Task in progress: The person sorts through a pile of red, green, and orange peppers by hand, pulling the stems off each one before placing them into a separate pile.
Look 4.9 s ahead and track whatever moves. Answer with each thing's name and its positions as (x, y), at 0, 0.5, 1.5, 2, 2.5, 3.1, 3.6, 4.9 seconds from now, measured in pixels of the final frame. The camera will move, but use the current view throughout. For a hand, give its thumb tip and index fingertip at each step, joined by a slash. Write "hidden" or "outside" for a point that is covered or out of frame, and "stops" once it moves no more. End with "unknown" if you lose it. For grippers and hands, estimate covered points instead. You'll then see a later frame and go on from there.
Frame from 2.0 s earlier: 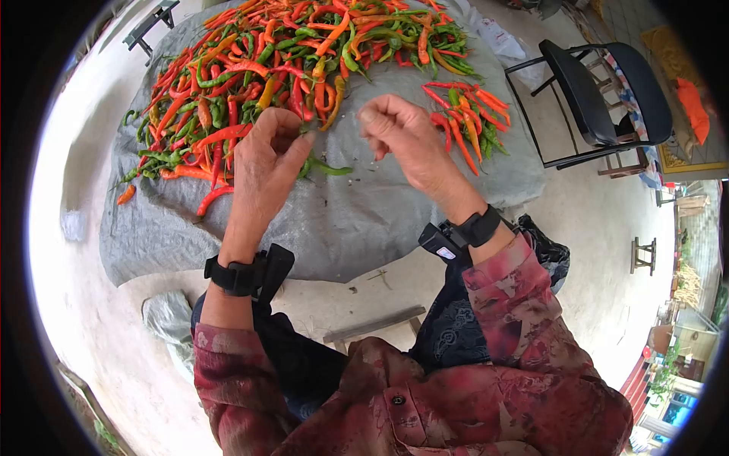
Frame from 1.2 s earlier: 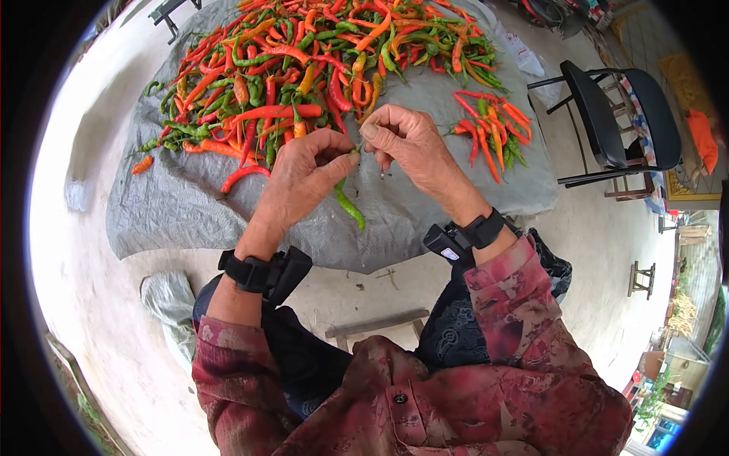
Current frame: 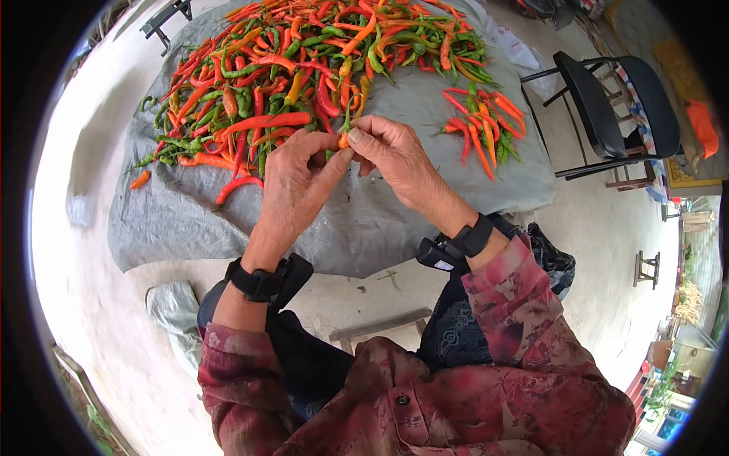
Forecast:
curved orange pepper: (345, 140) (369, 119) (457, 87) stops
wrinkled green pepper: hidden hidden hidden (351, 140) (404, 94) hidden hidden hidden
long red pepper: (268, 121) (268, 121) (268, 121) (268, 121) (312, 123) (348, 124) (345, 145) (500, 91)
yellow-orange pepper: hidden hidden hidden (313, 91) (313, 91) (313, 91) (313, 91) (344, 126)
left hand: (346, 157)/(335, 152) (345, 166)/(335, 157) (306, 134)/(301, 127) (348, 162)/(348, 152) (336, 146)/(336, 137) (320, 138)/(321, 120) (318, 158)/(312, 142) (381, 180)/(397, 169)
right hand: (350, 129)/(342, 141) (375, 116)/(365, 128) (442, 87)/(429, 96) (364, 121)/(348, 139) (407, 103)/(399, 103) (434, 118)/(439, 95) (369, 154)/(360, 134) (368, 139)/(365, 155)

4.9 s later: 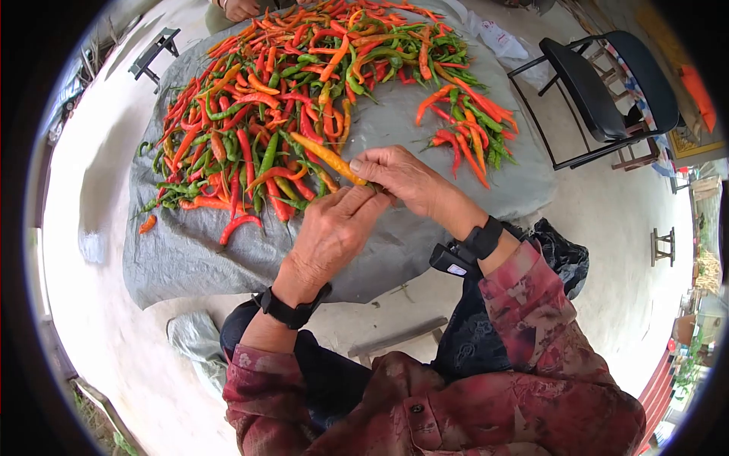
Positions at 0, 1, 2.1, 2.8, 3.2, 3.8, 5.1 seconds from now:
yellow-orange pepper: (328, 157) hidden (462, 86) hidden hidden hidden hidden
slender green pepper: hidden hidden (321, 186) (414, 94) hidden hidden hidden
glossy red pepper: (309, 125) (309, 125) (309, 125) (309, 125) (317, 140) (333, 164) (455, 161)
left hand: (368, 208)/(381, 196) (359, 221)/(366, 212) (309, 173)/(314, 161) (364, 192)/(377, 167) (336, 174)/(332, 153) (314, 152)/(315, 144) (345, 192)/(347, 177)
right hand: (351, 168)/(352, 183) (466, 110)/(473, 100) (489, 108)/(498, 96) (415, 119)/(404, 138) (493, 123)/(501, 118) (408, 142)/(410, 135) (407, 154)/(413, 142)

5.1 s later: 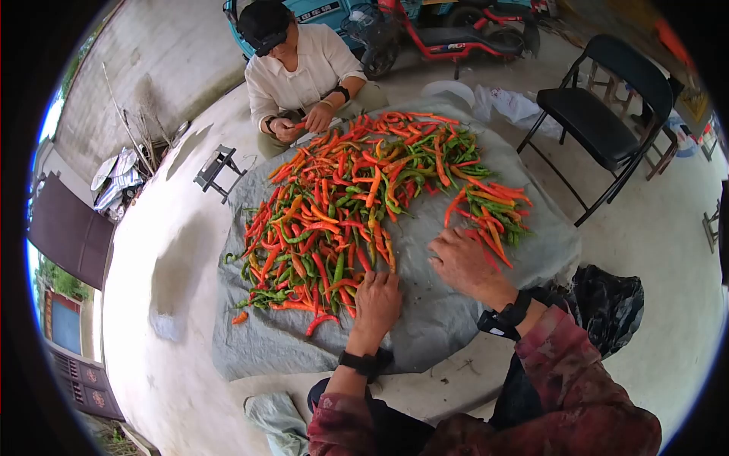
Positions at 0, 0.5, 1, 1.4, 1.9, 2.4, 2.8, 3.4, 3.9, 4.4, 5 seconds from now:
olive-yellow pepper: (390, 253) (397, 257) (416, 259) (431, 312) (462, 316) (457, 317) (492, 198) stops
left hand: (397, 292)/(397, 281) (385, 289)/(389, 280) (401, 312)/(403, 299) (412, 317)/(408, 299) (458, 328)/(461, 313) (457, 335)/(463, 317) (373, 278)/(368, 261) (387, 233)/(371, 206) (352, 243)/(351, 238) (390, 245)/(384, 232) (377, 227)/(389, 210)
right hand: (436, 257)/(438, 248) (395, 273)/(397, 261) (416, 260)/(413, 245) (446, 312)/(431, 310) (479, 308)/(477, 312) (487, 314)/(484, 314) (504, 234)/(508, 232) (506, 231)/(510, 227) (506, 233)/(506, 233) (491, 251)/(493, 247) (485, 251)/(489, 244)

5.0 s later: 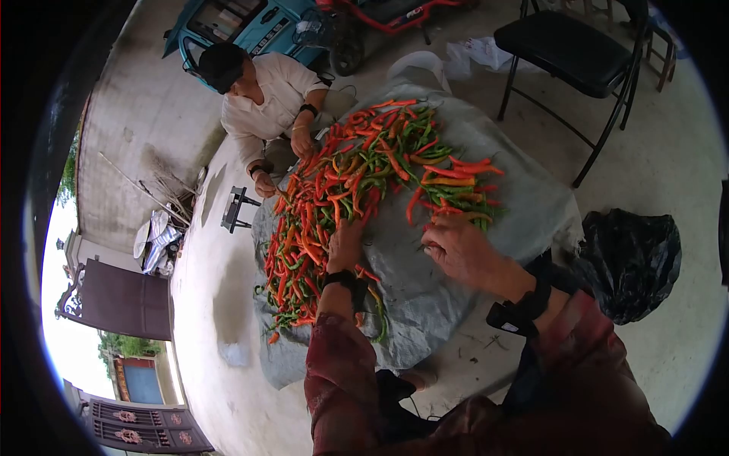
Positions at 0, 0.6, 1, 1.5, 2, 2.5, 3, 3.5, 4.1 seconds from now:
tapered red-orange pepper: (369, 210) (358, 267) stops
curved light green pepper: hidden (332, 311) (332, 311) (332, 311) (317, 316) (368, 311) (411, 296) (399, 310) hidden
left hand: (353, 239)/(359, 220) (349, 317)/(349, 297) (358, 324)/(358, 308) (358, 325)/(354, 307) (352, 327)/(341, 308) (397, 331)/(401, 316) (421, 326)/(428, 318) (425, 329)/(431, 320) (363, 321)/(356, 313)
right hand: (429, 252)/(431, 245) (441, 262)/(445, 256) (441, 283)/(438, 278) (432, 314)/(434, 308) (421, 315)/(427, 310) (395, 304)/(404, 307) (409, 299)/(421, 291) (414, 325)/(420, 313) (417, 259)/(417, 253)

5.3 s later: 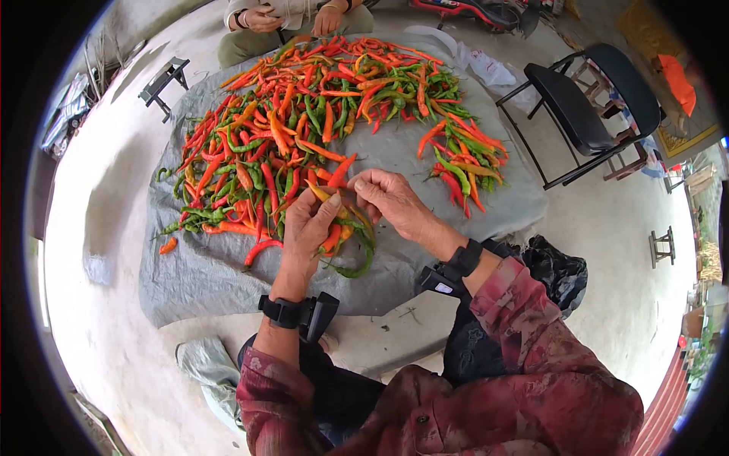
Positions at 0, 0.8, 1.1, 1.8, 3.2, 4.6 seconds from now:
tapered red-orange pepper: (341, 172) (341, 172) (341, 172) (341, 172) (350, 165) (334, 190)
yellow pepper: (327, 199) (346, 178) (431, 130) (479, 167) hidden hidden
orange and olive pepper: (321, 150) (321, 150) (321, 150) (321, 150) hidden (367, 156)
left hand: (337, 196)/(341, 191) (341, 200)/(350, 190) (320, 184)/(330, 180) (352, 194)/(356, 185) (345, 180)/(344, 148) (337, 201)/(326, 192)
right hand: (357, 182)/(349, 188) (348, 205)/(352, 199) (431, 144)/(439, 136) (358, 218)/(356, 206) (472, 150)/(479, 139) (375, 178)/(366, 185)

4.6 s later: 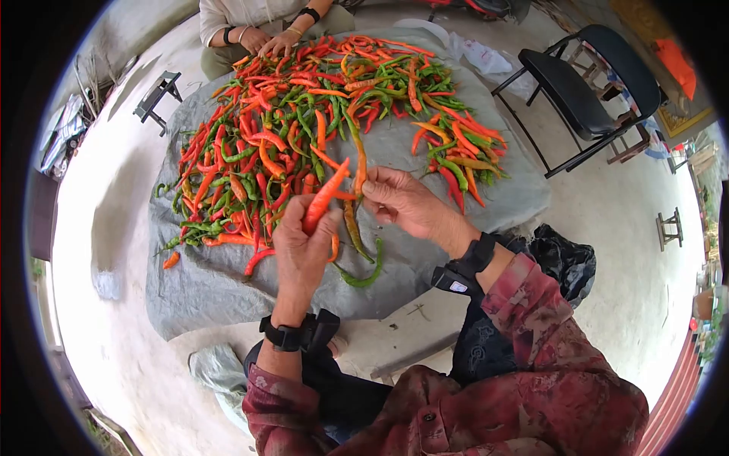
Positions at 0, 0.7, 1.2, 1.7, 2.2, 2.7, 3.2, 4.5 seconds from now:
tapered red-orange pepper: (326, 196) (371, 195) (390, 164) hidden hidden hidden hidden hidden
orange and olive pepper: (359, 157) (438, 131) hidden hidden hidden hidden hidden hidden
thin orange pepper: (345, 196) (345, 196) (345, 196) (361, 195) (374, 197) (376, 195) (505, 147) hidden
bright orange pepper: (327, 158) (327, 158) (327, 158) (327, 158) (327, 158) (327, 158) (327, 158) (340, 153)
left hand: (328, 208)/(316, 199) (359, 198)/(372, 202) (367, 216)/(373, 215) (324, 210)/(328, 192) (359, 215)/(356, 201) (339, 205)/(341, 190) (349, 206)/(359, 188) (327, 160)/(326, 152)
right hand: (365, 181)/(357, 189) (451, 151)/(464, 142) (388, 154)/(377, 164) (444, 143)/(453, 121) (385, 207)/(382, 193) (386, 210)/(392, 200) (430, 171)/(431, 150) (463, 143)/(474, 128)

